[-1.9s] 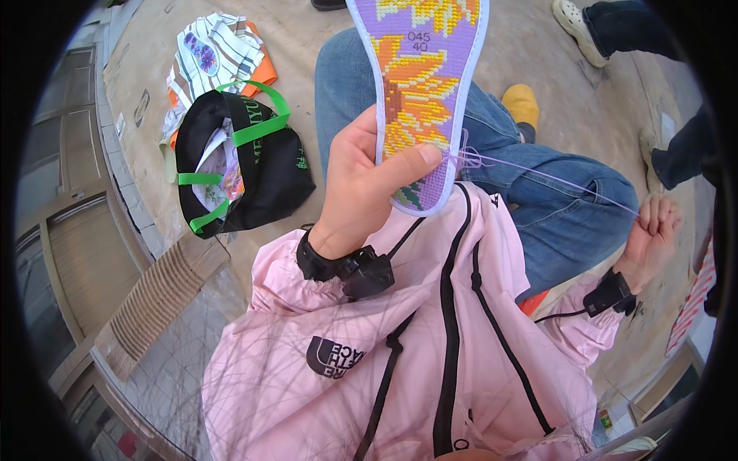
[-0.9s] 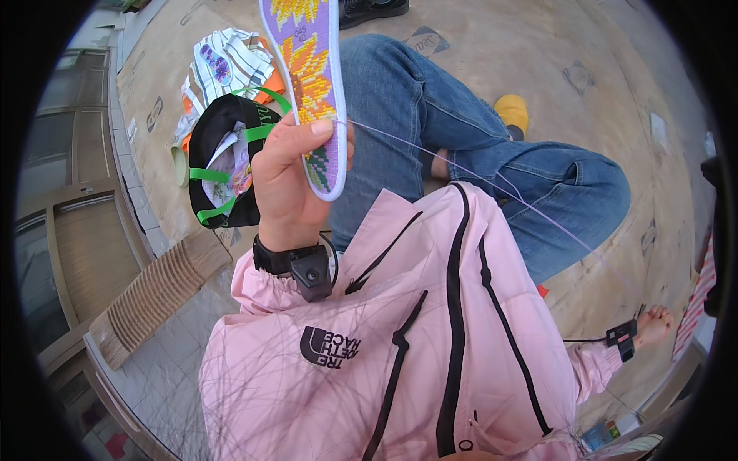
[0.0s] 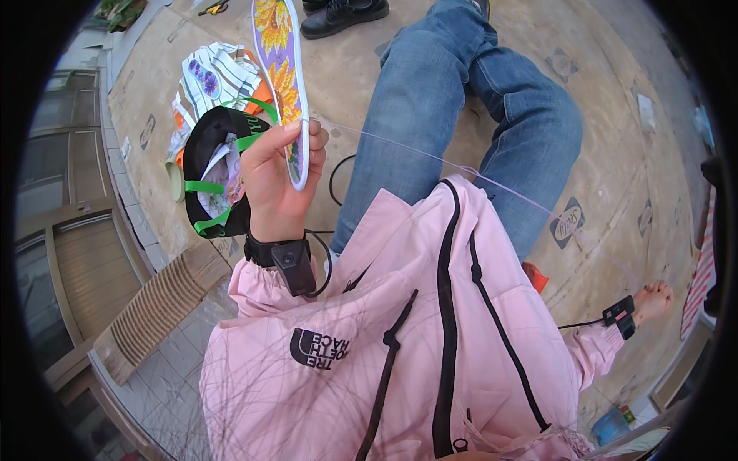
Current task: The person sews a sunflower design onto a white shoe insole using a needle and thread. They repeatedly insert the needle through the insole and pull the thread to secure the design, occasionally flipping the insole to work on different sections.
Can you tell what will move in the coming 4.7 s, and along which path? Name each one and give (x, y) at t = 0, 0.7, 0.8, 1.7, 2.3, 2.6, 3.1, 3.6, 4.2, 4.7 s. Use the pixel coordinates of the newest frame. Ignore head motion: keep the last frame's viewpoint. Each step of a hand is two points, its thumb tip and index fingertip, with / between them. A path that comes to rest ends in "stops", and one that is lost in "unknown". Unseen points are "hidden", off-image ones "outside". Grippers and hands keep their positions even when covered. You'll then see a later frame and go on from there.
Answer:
sunflower-patterned shoe insole: (283, 69) (403, 78) (406, 78) (403, 72) stops
needle with purple thread: (484, 179) (479, 137) (476, 137) (456, 124) stops
left hand: (286, 126)/(304, 113) (403, 117)/(395, 101) (406, 116)/(395, 101) (448, 126)/(450, 115) (445, 134)/(444, 125) (445, 137)/(445, 126) (439, 135)/(438, 129) (430, 136)/(432, 129) (445, 130)/(446, 128) (442, 126)/(443, 124)
right hand: (665, 283)/(662, 294) (497, 134)/(498, 130) (492, 136)/(493, 134) (468, 135)/(471, 126) (465, 133)/(468, 125) (459, 136)/(461, 127) (455, 138)/(457, 127) (466, 132)/(469, 123) (461, 132)/(465, 122) (463, 142)/(460, 125)

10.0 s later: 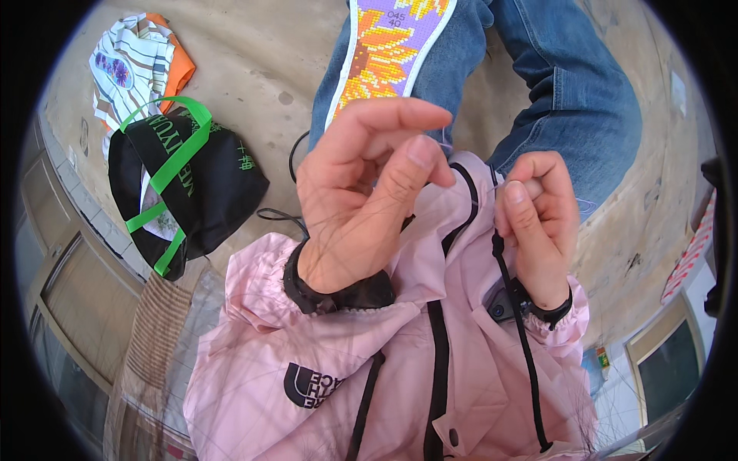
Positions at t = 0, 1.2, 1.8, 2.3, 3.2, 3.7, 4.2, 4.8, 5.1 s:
sunflower-patterned shoe insole: (390, 25) (551, 189) (538, 184) (562, 216) (583, 225) (539, 185) (520, 89) (178, 29) (259, 22)
needle with purple thread: (498, 179) (529, 306) (543, 296) (521, 301) (483, 323) (504, 303) (524, 281) (500, 101) (543, 153)
left hand: (428, 146)/(431, 113) (499, 341)/(518, 235) (504, 329)/(521, 229) (438, 312)/(486, 287) (433, 309)/(507, 290) (492, 339)/(502, 220) (485, 215)/(474, 158) (212, 90)/(197, 83) (337, 159)/(285, 107)
right hand: (516, 184)/(516, 175) (534, 314)/(555, 301) (522, 310)/(546, 303) (519, 310)/(542, 321) (494, 323)/(513, 332) (501, 286)/(521, 283) (553, 279)/(567, 285) (691, 328)/(689, 329) (676, 276)/(682, 271)

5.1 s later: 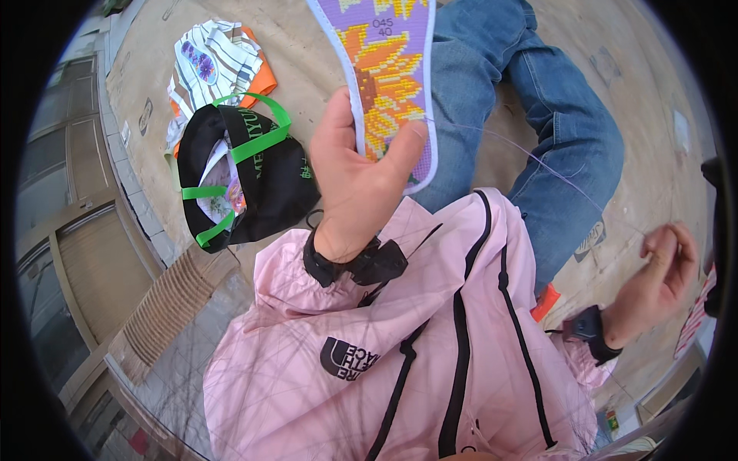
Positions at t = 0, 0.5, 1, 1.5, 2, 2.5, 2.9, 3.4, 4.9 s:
sunflower-patterned shoe insole: (385, 48) (472, 79) (447, 80) (411, 85) (407, 82) (440, 71) (466, 79) (474, 84) (515, 292)
needle with purple thread: (540, 161) (515, 171) (515, 166) (516, 165) (517, 165) (509, 171) (513, 170) (513, 170) (520, 187)
left hand: (412, 123)/(389, 93) (490, 177)/(466, 129) (490, 187)/(455, 119) (483, 192)/(437, 126) (487, 199)/(443, 128) (487, 187)/(455, 118) (493, 185)/(466, 123) (493, 184)/(467, 133) (500, 213)/(501, 194)
right hand: (666, 236)/(669, 229) (507, 203)/(515, 183) (505, 209)/(516, 185) (506, 208)/(513, 187) (505, 217)/(516, 189) (508, 208)/(516, 190) (510, 207)/(515, 188) (511, 205)/(516, 188) (524, 190)/(526, 180)

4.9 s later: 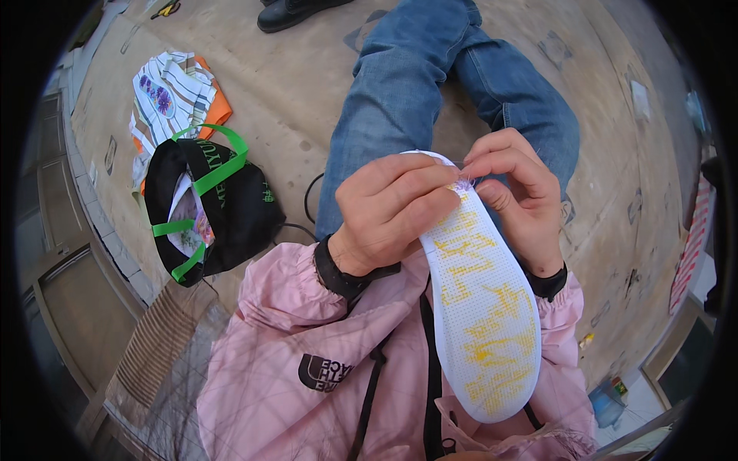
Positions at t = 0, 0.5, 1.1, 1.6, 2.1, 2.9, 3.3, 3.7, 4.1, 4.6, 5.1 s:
sunflower-patterned shoe insole: (479, 282) (466, 280) (464, 281) (446, 269) (438, 265) (431, 88) (440, 89) (301, 61) (276, 61) (469, 102) (473, 108)
needle with purple thread: (470, 181) (475, 193) (480, 184) (459, 174) (455, 167) hidden hidden (477, 137) (468, 145) hidden hidden
left hand: (454, 209)/(450, 191) (445, 220)/(450, 198) (449, 222)/(459, 201) (442, 208)/(435, 188) (435, 207)/(424, 186) (453, 187)/(453, 148) (453, 191)/(449, 148) (325, 114)/(331, 100) (308, 115)/(309, 94) (467, 199)/(463, 150) (468, 207)/(466, 159)
right hand: (475, 183)/(476, 174) (481, 185)/(486, 183) (491, 169)/(479, 150) (458, 199)/(452, 202) (469, 196)/(465, 186) (473, 146)/(462, 157) (481, 155)/(468, 163) (637, 179)/(641, 197) (656, 248)/(653, 253) (482, 195)/(485, 189) (476, 206)/(479, 203)

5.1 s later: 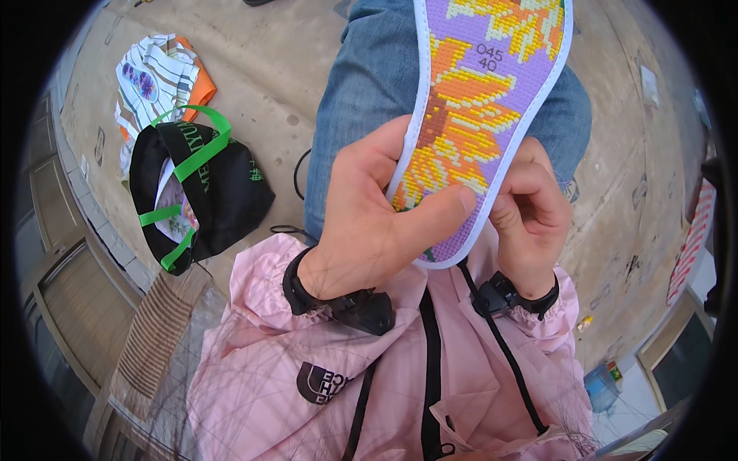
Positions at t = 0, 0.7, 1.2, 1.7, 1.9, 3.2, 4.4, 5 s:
sunflower-patterned shoe insole: (479, 75) (480, 81) (458, 72) (336, 40) (208, 59) (361, 65) (462, 91) (470, 70)
needle with purple thread: hidden hidden hidden (473, 146) (482, 120) (469, 143) (459, 146) (464, 166)
left hand: (470, 196)/(469, 136) (469, 199)/(472, 138) (462, 186)/(456, 120) (367, 96)/(350, 76) (246, 90)/(234, 86) (442, 157)/(400, 101) (439, 164)/(424, 142) (454, 169)/(442, 105)
right hand: (480, 191)/(484, 188) (485, 191)/(506, 166) (475, 178)/(489, 169) (627, 243)/(626, 228) (698, 253)/(695, 257) (462, 172)/(470, 160) (476, 167)/(475, 160) (477, 131)/(456, 142)

